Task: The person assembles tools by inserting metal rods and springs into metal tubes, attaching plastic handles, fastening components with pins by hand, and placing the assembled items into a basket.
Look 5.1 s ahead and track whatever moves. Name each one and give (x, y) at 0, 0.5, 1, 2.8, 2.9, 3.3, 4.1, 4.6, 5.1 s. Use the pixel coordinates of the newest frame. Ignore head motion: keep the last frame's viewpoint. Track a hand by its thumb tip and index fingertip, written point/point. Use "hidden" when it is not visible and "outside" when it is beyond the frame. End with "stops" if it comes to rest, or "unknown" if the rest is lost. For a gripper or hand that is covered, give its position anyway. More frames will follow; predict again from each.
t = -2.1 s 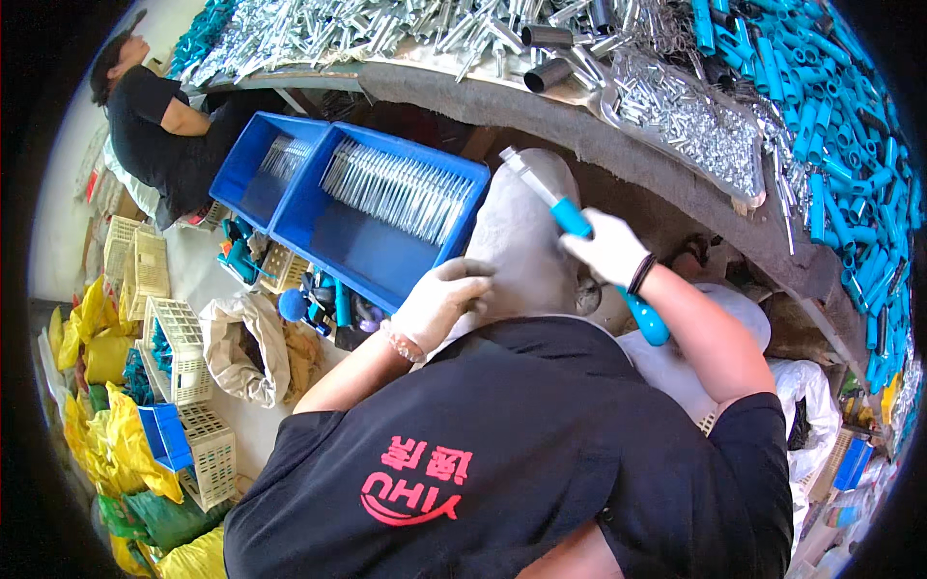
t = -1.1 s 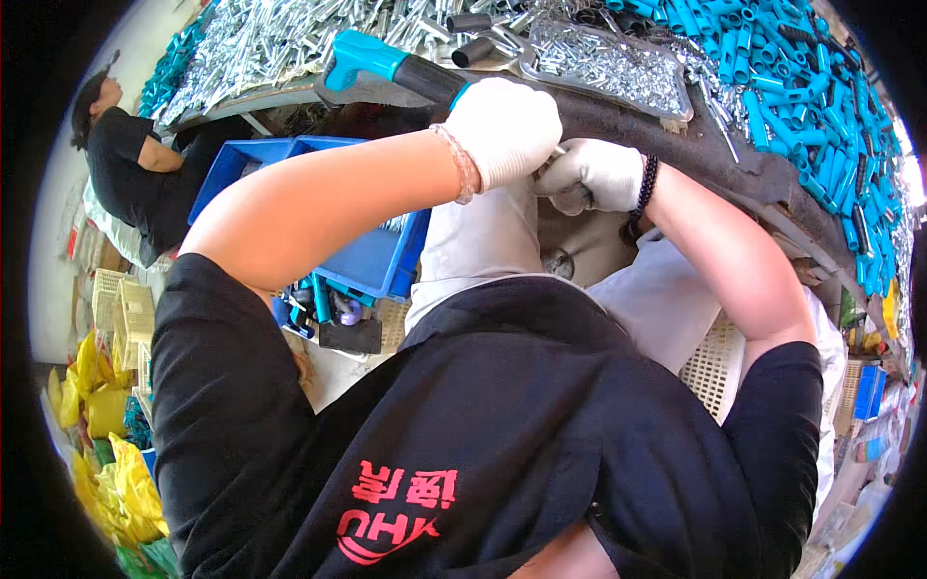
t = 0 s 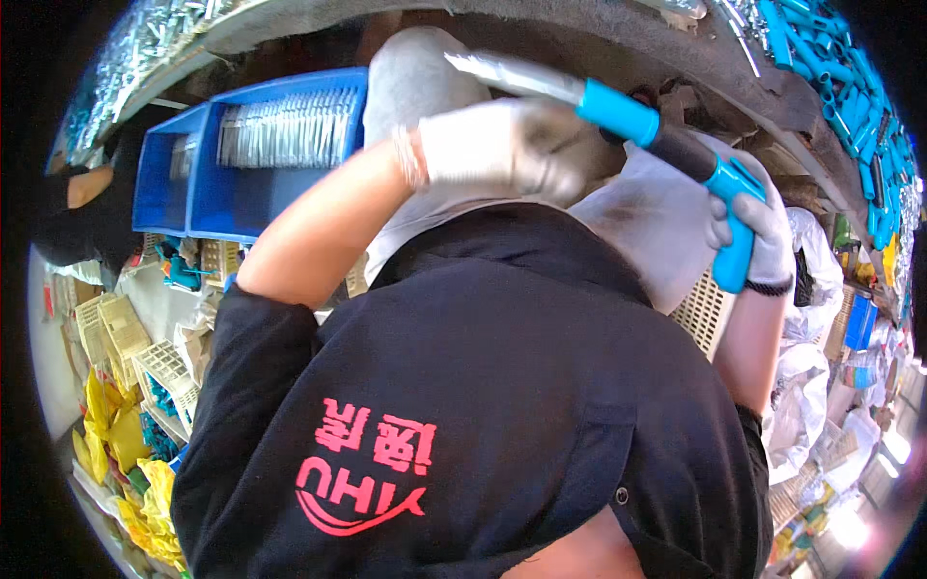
teal and black pistol-grip tool: (652, 133) (590, 153) (582, 141) (799, 239) (806, 259) (753, 299) (675, 249) (600, 241) hidden
left hand: (572, 174)/(569, 153) (489, 59)/(517, 62) (501, 63)/(523, 66) (730, 212)/(721, 173) (744, 221)/(735, 179) (768, 280)/(766, 261) (707, 180)/(705, 148) (527, 74)/(518, 63) (556, 118)/(563, 101)
right hand: (741, 202)/(717, 156) (613, 155)/(618, 147) (606, 148)/(609, 124) (835, 337)/(850, 302) (834, 351)/(849, 318) (733, 341)/(736, 330) (664, 259)/(673, 250) (606, 244)/(611, 239) (781, 170)/(792, 159)

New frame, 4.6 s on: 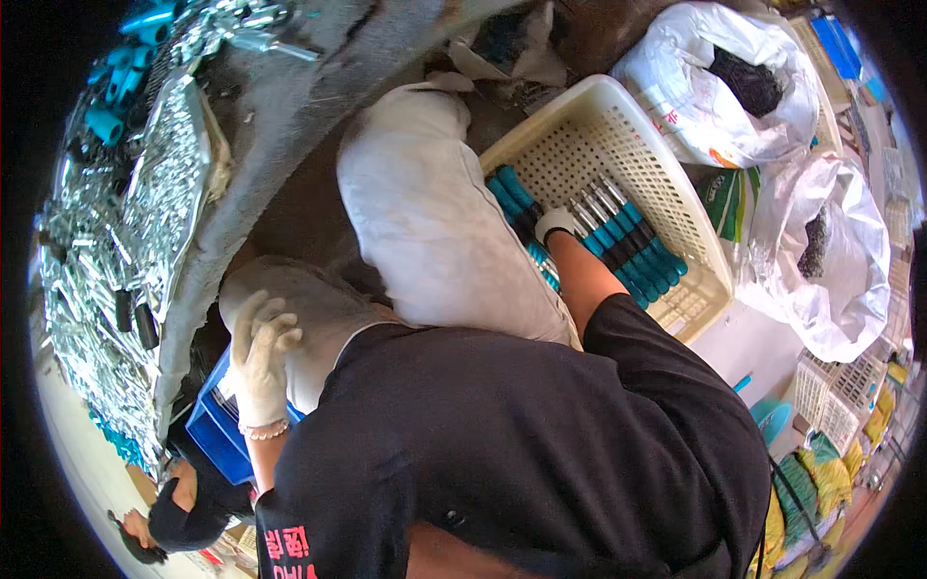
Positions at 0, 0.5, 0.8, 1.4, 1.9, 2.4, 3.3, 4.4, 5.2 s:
silver metal tube: hidden hidden hidden (133, 359) (163, 373) (254, 358) (252, 351) hidden (223, 401)
stepped metal plunger rod: (275, 46) (275, 46) (275, 46) (205, 55) (156, 356) (238, 356) (259, 374) hidden hidden
left hand: (262, 328)/(262, 300) (301, 333)/(298, 302) (258, 370)/(250, 346) (135, 350)/(132, 354) (151, 392)/(142, 360) (268, 378)/(254, 337) (240, 376)/(252, 366) (257, 420)/(257, 394) (240, 399)/(239, 398)
right hand: (535, 219)/(539, 207) (486, 99)/(486, 58) (333, 51)/(349, 25) outside (141, 322)/(148, 293) (257, 350)/(255, 336) (154, 223)/(151, 226) (280, 367)/(262, 345) (297, 337)/(281, 324)

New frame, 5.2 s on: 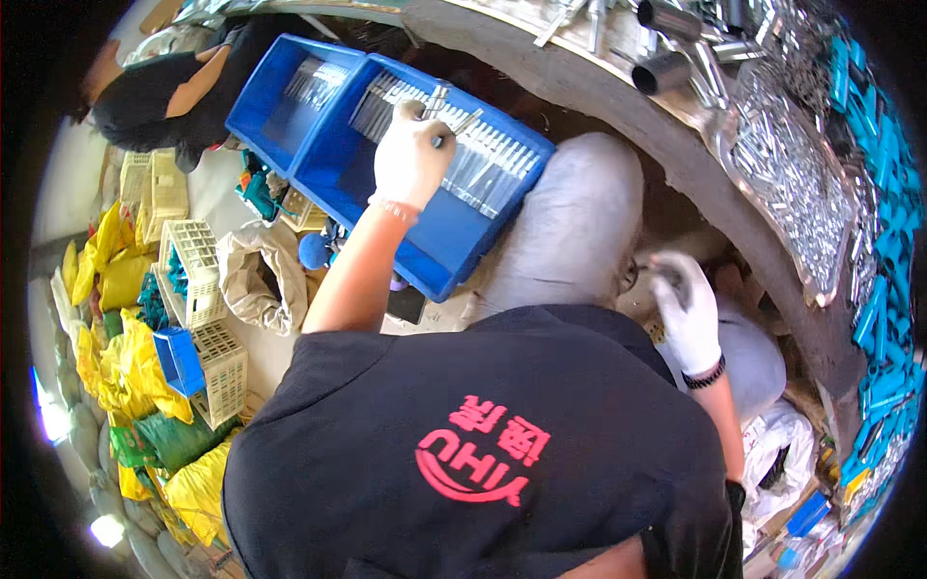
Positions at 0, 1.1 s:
silver metal tube: (433, 110) (684, 291)
thin flat metal needle: (463, 126) (743, 323)
left hand: (451, 141)/(447, 137) (659, 303)/(683, 277)
right hand: (652, 284)/(654, 257) (759, 337)/(761, 336)

